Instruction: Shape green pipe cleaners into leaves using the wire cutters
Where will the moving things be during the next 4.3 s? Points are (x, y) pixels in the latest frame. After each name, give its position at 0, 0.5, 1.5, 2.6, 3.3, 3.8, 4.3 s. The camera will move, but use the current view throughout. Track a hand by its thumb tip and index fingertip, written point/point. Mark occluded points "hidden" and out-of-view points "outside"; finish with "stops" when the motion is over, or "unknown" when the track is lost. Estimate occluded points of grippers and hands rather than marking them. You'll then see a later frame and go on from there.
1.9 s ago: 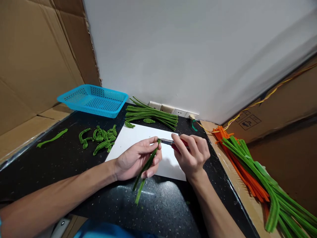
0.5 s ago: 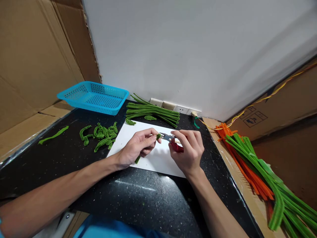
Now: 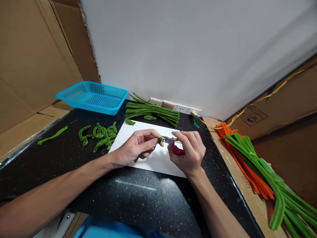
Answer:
red-handled wire cutters: (175, 145) (181, 151) (180, 150) (178, 149) (175, 150) (171, 147) (171, 146)
green pipe cleaner: (159, 139) (165, 154) (165, 156) (164, 153) (163, 148) (159, 142) (159, 142)
green pipe cleaner: (137, 159) (146, 153) (146, 159) hidden hidden hidden hidden
left hand: (161, 140)/(159, 144) (167, 154)/(169, 161) (166, 156)/(169, 165) (164, 154)/(164, 162) (164, 150)/(162, 157) (159, 144)/(158, 152) (160, 142)/(158, 150)
right hand: (174, 140)/(171, 135) (179, 140)/(178, 144) (176, 136)/(177, 146) (178, 142)/(174, 147) (178, 143)/(175, 149) (171, 141)/(172, 148) (173, 142)/(171, 147)

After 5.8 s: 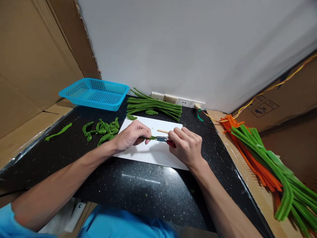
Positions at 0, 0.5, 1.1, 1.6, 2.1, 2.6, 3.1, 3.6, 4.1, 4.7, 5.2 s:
green pipe cleaner: (151, 138) (149, 130) (146, 121) (147, 120) (151, 121) (147, 128) (146, 129) stops
green pipe cleaner: hidden (142, 131) (149, 123) (146, 144) stops
left hand: (151, 136)/(145, 145) (157, 133)/(154, 130) (150, 123)/(152, 122) (149, 121)/(154, 124) (154, 124)/(156, 127) (154, 129)/(155, 134) stops
right hand: (174, 135)/(171, 141) (177, 135)/(174, 138) (173, 137)/(172, 138) (172, 138)/(172, 137) (169, 136)/(168, 132) (165, 136)/(166, 135) (167, 137)/(167, 137) stops

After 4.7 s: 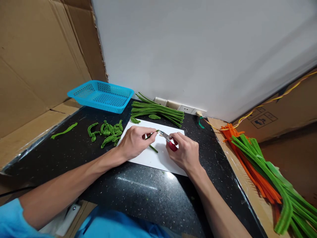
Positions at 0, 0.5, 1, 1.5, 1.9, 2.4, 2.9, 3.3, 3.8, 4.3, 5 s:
green pipe cleaner: (150, 135) (150, 135) (160, 133) (161, 134) (160, 134) (160, 131) (161, 135) (152, 142) (154, 142) (154, 142) (159, 141)
left hand: (155, 134)/(158, 135) (156, 135)/(158, 136) (158, 135)/(160, 135) (161, 136)/(159, 136) (161, 136)/(158, 137) (162, 132)/(161, 135) (161, 136)/(162, 143) (159, 143)/(162, 146) (160, 143)/(162, 146) (159, 143)/(162, 145) (157, 142)/(161, 144)
right hand: (171, 143)/(170, 141) (171, 143)/(169, 141) (170, 145)/(168, 144) (163, 147)/(164, 150) (159, 152)/(164, 153) (162, 144)/(166, 144) (162, 141)/(163, 137) (159, 144)/(161, 143) (161, 144)/(164, 145) stops

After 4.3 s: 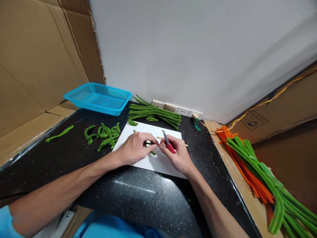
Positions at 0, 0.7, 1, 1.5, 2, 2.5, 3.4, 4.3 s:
red-handled wire cutters: (169, 145) (167, 145) (174, 142) (174, 142) (177, 143) (186, 142) (185, 143) (173, 141)
green pipe cleaner: (151, 144) (156, 143) (159, 141) (159, 138) (161, 142) (163, 138) (159, 130) (148, 130)
left hand: (156, 146)/(159, 148) (155, 144)/(158, 146) (156, 141)/(157, 145) (156, 139)/(155, 146) (158, 144)/(154, 153) (156, 139)/(151, 148) (147, 120)/(143, 128) (147, 121)/(144, 126)
right hand: (159, 146)/(162, 148) (158, 144)/(161, 146) (163, 141)/(165, 143) (162, 141)/(163, 139) (163, 141)/(166, 144) (173, 138)/(177, 140) (174, 139)/(178, 141) (170, 144)/(170, 142)

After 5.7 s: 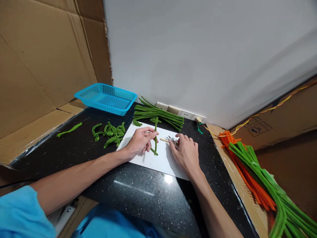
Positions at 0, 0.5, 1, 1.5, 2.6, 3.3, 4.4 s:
red-handled wire cutters: (176, 143) (175, 155) stops
green pipe cleaner: (156, 136) (158, 139) (156, 139) (155, 135) (165, 141) (165, 141) (164, 138)
left hand: (161, 132)/(158, 135) (164, 137)/(158, 137) (161, 136)/(159, 133) (158, 132)/(159, 129) (162, 143)/(167, 142) (160, 143)/(166, 142) (158, 139)/(165, 137)
right hand: (171, 141)/(175, 137) (161, 147)/(155, 144) (157, 150)/(149, 149) (161, 145)/(155, 144) (166, 139)/(166, 141) (166, 139)/(166, 142) (167, 139)/(166, 138)

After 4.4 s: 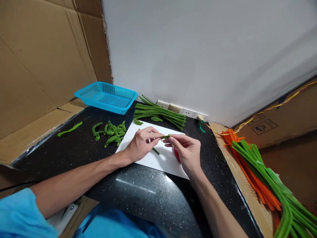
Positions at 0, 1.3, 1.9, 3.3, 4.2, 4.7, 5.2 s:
green pipe cleaner: (165, 137) (166, 139) (171, 139) (166, 142) (169, 143) stops
left hand: (159, 138)/(166, 136) (164, 136)/(164, 143) (169, 142)/(161, 145) (166, 139)/(165, 151) (170, 149)/(163, 157) (170, 149)/(164, 159) (170, 152)/(161, 159)
right hand: (169, 137)/(168, 136) (173, 135)/(173, 136) (176, 134)/(176, 136) (174, 135)/(174, 138) (173, 136)/(172, 140) stops

